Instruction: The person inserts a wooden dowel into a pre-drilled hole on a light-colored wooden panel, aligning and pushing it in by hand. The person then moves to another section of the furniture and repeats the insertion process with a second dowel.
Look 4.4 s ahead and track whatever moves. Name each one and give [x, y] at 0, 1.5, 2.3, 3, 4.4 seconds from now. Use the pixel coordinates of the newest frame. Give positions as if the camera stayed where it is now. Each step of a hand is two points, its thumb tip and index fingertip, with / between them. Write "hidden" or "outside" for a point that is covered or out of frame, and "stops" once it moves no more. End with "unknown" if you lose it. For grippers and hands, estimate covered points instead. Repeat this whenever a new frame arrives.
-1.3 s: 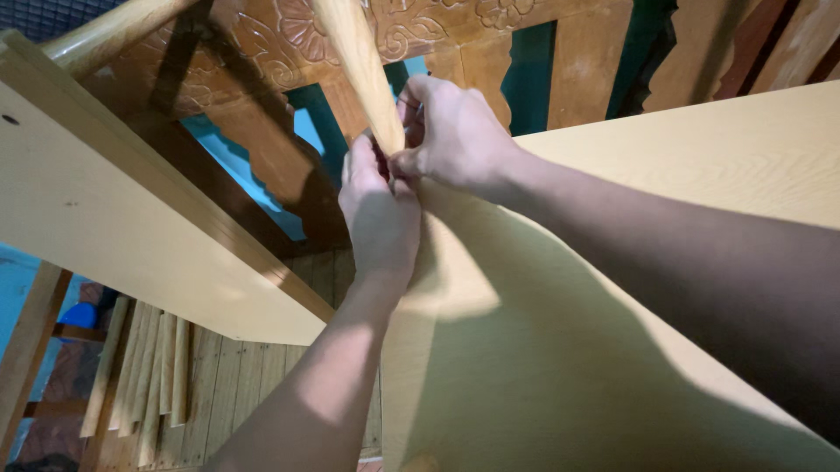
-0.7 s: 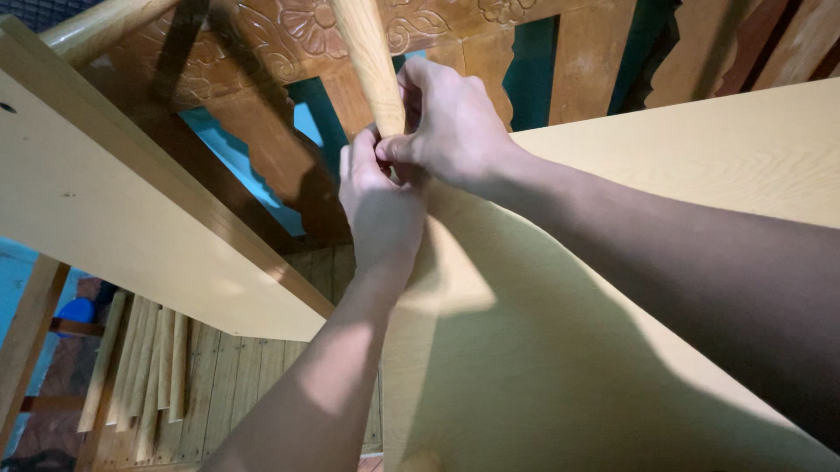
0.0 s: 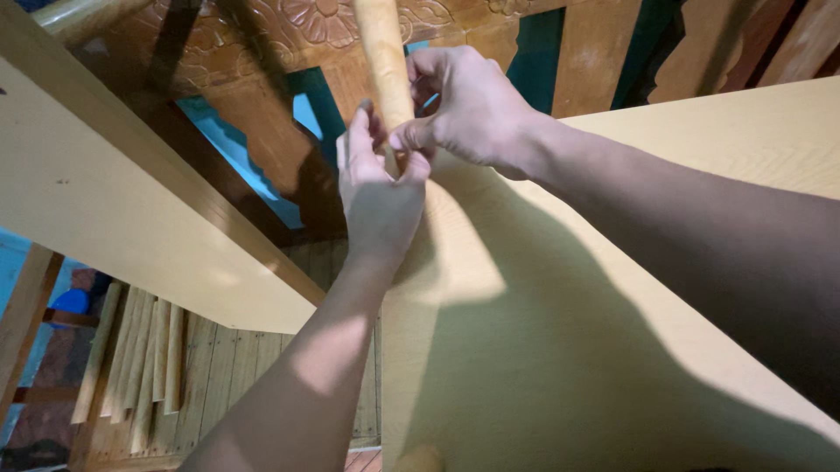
light wooden dowel: [388, 72] [384, 69] [386, 71] [385, 74] [376, 58]
left hand: [422, 151]/[379, 103] [431, 153]/[396, 120] [396, 159]/[391, 122] [405, 156]/[401, 111] [409, 153]/[388, 115]
right hand: [400, 147]/[400, 110] [389, 138]/[391, 94] [380, 128]/[385, 91] [398, 127]/[374, 82] [386, 135]/[401, 86]

